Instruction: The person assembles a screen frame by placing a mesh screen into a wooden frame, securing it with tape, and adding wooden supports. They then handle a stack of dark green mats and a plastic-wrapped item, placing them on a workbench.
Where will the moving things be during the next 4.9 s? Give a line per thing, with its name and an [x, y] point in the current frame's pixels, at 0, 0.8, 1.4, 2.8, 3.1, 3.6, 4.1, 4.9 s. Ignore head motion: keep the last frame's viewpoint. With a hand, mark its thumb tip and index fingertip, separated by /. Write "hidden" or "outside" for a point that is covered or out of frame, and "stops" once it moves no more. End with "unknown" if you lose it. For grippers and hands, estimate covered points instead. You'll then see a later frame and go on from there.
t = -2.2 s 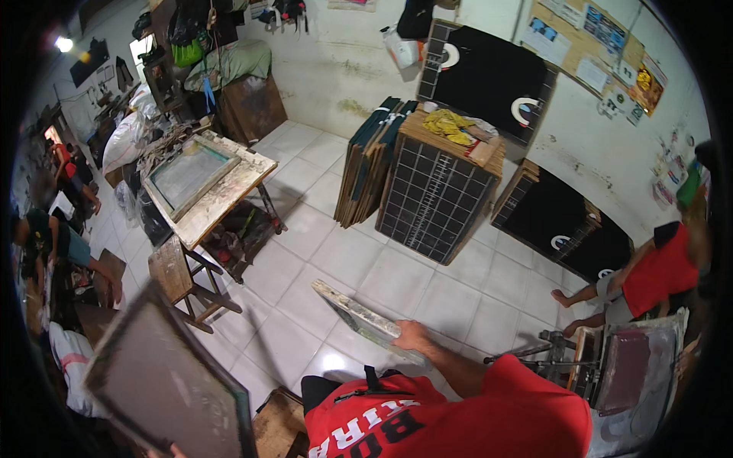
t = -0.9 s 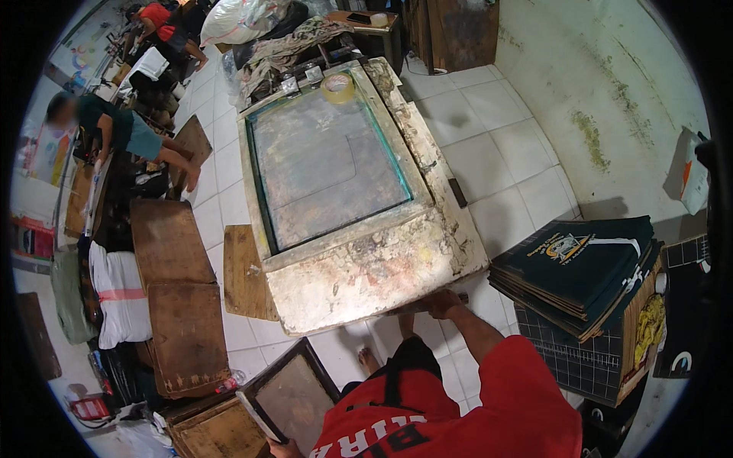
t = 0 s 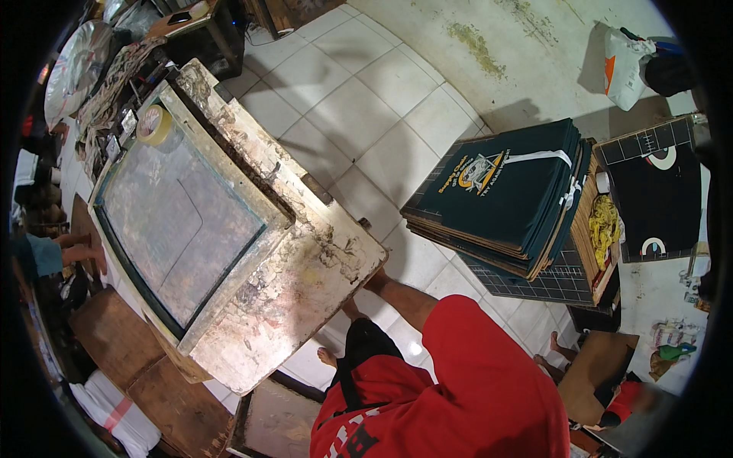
dark-edged screen frame with cartoon stencil: [278, 421] [280, 426] [273, 430] outside outside outside outside outside
left hand: [298, 456]/outside [300, 457]/outside outside outside outside outside outside outside
right hand: [348, 270]/[342, 256] [346, 266]/[340, 253] [345, 222]/[338, 213] [376, 306]/[378, 302] [338, 362]/[330, 351] outside/[253, 440] outside/[292, 447] [330, 307]/[325, 304]

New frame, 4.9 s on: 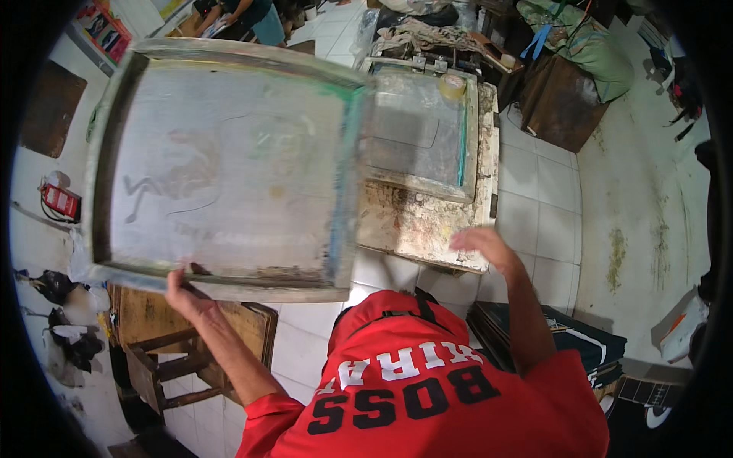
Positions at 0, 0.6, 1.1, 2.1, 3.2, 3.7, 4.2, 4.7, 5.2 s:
dark-edged screen frame with cartoon stencil: [229, 172] [109, 291] [95, 296] [186, 369] [259, 352] [229, 330] [218, 330] [179, 316] [124, 301]
pale screen frame with Supply Chain lettering: hidden hidden hidden [209, 272] [93, 189] [84, 221] [108, 288] [126, 322] [100, 315]
left hand: [182, 267]/[179, 263] [114, 403]/[105, 400] [109, 432]/[105, 424] [199, 390]/[186, 393] [279, 376]/[277, 379] [259, 352]/[253, 363] [242, 339]/[237, 348] [189, 324]/[185, 332] [150, 322]/[146, 323]
right hand: [462, 237]/[450, 240] [451, 269]/[458, 262] [445, 276]/[449, 267] [311, 267]/[310, 248] [173, 167]/[173, 169] [135, 182]/[135, 176] [139, 268]/[136, 262] [154, 316]/[150, 316] [138, 251]/[142, 269]

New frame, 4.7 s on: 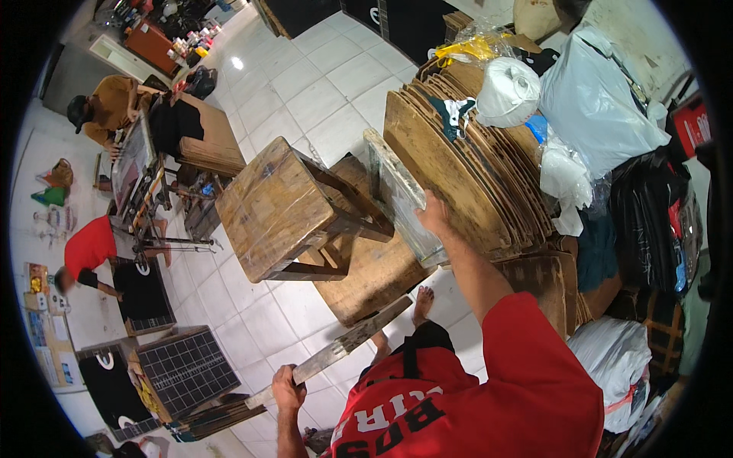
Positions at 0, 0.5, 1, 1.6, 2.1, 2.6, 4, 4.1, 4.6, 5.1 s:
dark-edged screen frame with cartoon stencil: [332, 353] [382, 328] [457, 301] [413, 214] [410, 222] [411, 238] stops
left hand: [300, 381]/[296, 369] [333, 328]/[339, 314] [334, 337]/[327, 308] [323, 388]/[310, 379] [352, 395]/[341, 390] [336, 422]/[327, 419] outside outside outside outside
right hand: [417, 209]/[425, 192] [478, 345]/[457, 319] [505, 340]/[513, 319] [429, 221]/[448, 200] [443, 213]/[447, 194] [385, 318]/[385, 321] [225, 420]/[227, 416] [228, 424]/[230, 420] outside/[234, 457] outside

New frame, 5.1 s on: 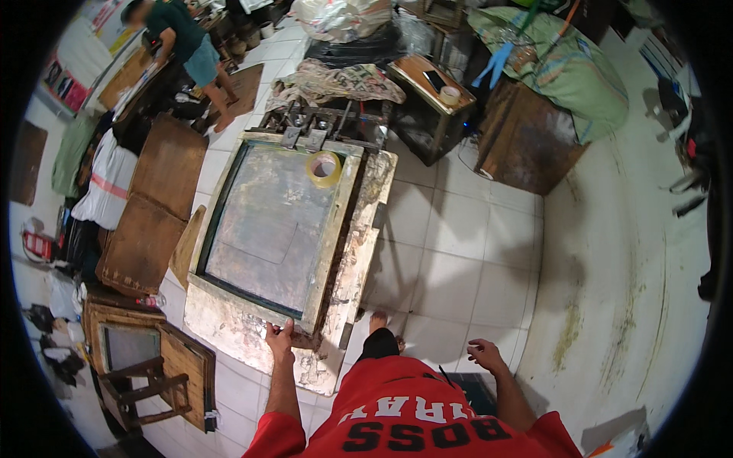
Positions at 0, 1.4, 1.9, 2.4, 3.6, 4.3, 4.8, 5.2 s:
hinged screen frame with teal edging: [273, 227] [185, 116] [210, 187] [205, 178] [215, 190] [207, 173] [208, 183] [241, 217]
left hand: [290, 320]/[280, 319] [172, 387]/[171, 345] [209, 234]/[235, 182] [187, 244]/[223, 192] [136, 219]/[154, 174] [143, 232]/[140, 224] [207, 378]/[213, 310] [284, 328]/[282, 335]
right hand: [468, 349]/[469, 344] [337, 176]/[299, 169] [336, 164]/[303, 167] [337, 168]/[304, 171] [337, 166]/[303, 168] [338, 174]/[303, 172] [339, 188]/[305, 186] [336, 211]/[315, 210]

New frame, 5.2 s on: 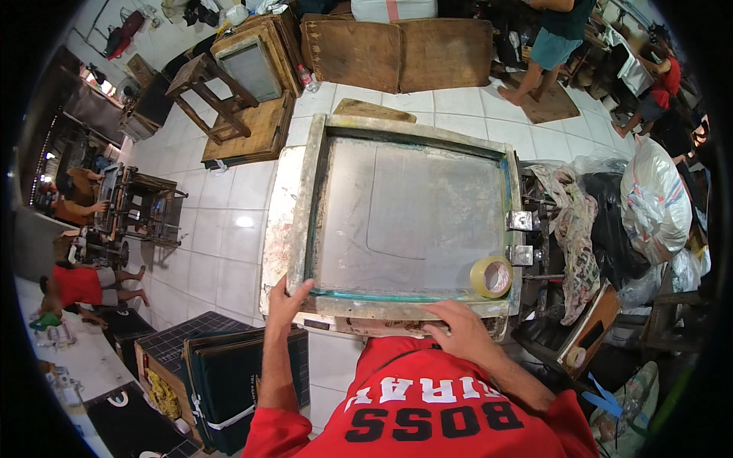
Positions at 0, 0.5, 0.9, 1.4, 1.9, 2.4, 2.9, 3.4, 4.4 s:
hinged screen frame with teal edging: [407, 218] [414, 228] [415, 235] stops
dark wooden squeegee: hidden hidden hidden hidden hidden [399, 255] [408, 247] [417, 257] [420, 339]
left hand: [308, 284]/[303, 277] [325, 280]/[310, 274] [330, 325]/[306, 320] [406, 432]/[402, 430] [412, 411]/[406, 411] [405, 411]/[397, 410] [400, 404]/[392, 403] [409, 405]/[402, 406] [335, 360]/[311, 359]
right hand: [429, 330]/[428, 308] [472, 361]/[477, 343] [497, 392]/[500, 375] [475, 418]/[477, 414] [440, 331]/[442, 326] [417, 255]/[412, 246] [420, 252]/[407, 236] [427, 254]/[417, 248] [439, 358]/[447, 334]

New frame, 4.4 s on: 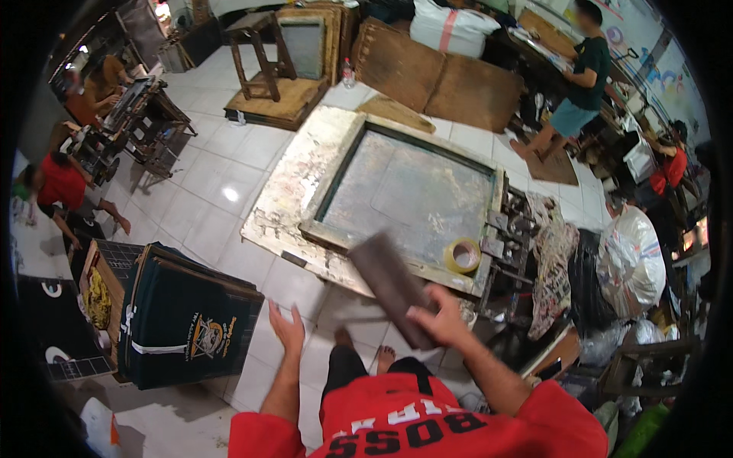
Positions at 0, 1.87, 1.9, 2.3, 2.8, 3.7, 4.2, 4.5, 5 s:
roll of yellowish clear tape: [463, 255] [463, 255] [463, 255] [463, 255] [459, 259] [453, 265] [466, 286] [497, 320] [510, 323]
dark wooden squeegee: [395, 289] [436, 187] [436, 187] [439, 189] [476, 214] [462, 216] [460, 207] [461, 207] [491, 223]
left hand: [293, 308]/[269, 299] [319, 179]/[314, 165] [319, 179]/[314, 164] [318, 175]/[314, 161] [315, 215]/[311, 193] [359, 227]/[354, 194] [443, 252]/[434, 213] [450, 246]/[437, 212] [480, 273]/[476, 231]
right hand: [411, 311]/[422, 291] [440, 197]/[453, 193] [441, 197]/[453, 194] [443, 198]/[458, 200] [473, 219]/[492, 220] [445, 283]/[448, 276] [479, 289]/[481, 286] [515, 323]/[514, 322] [527, 327]/[525, 327]

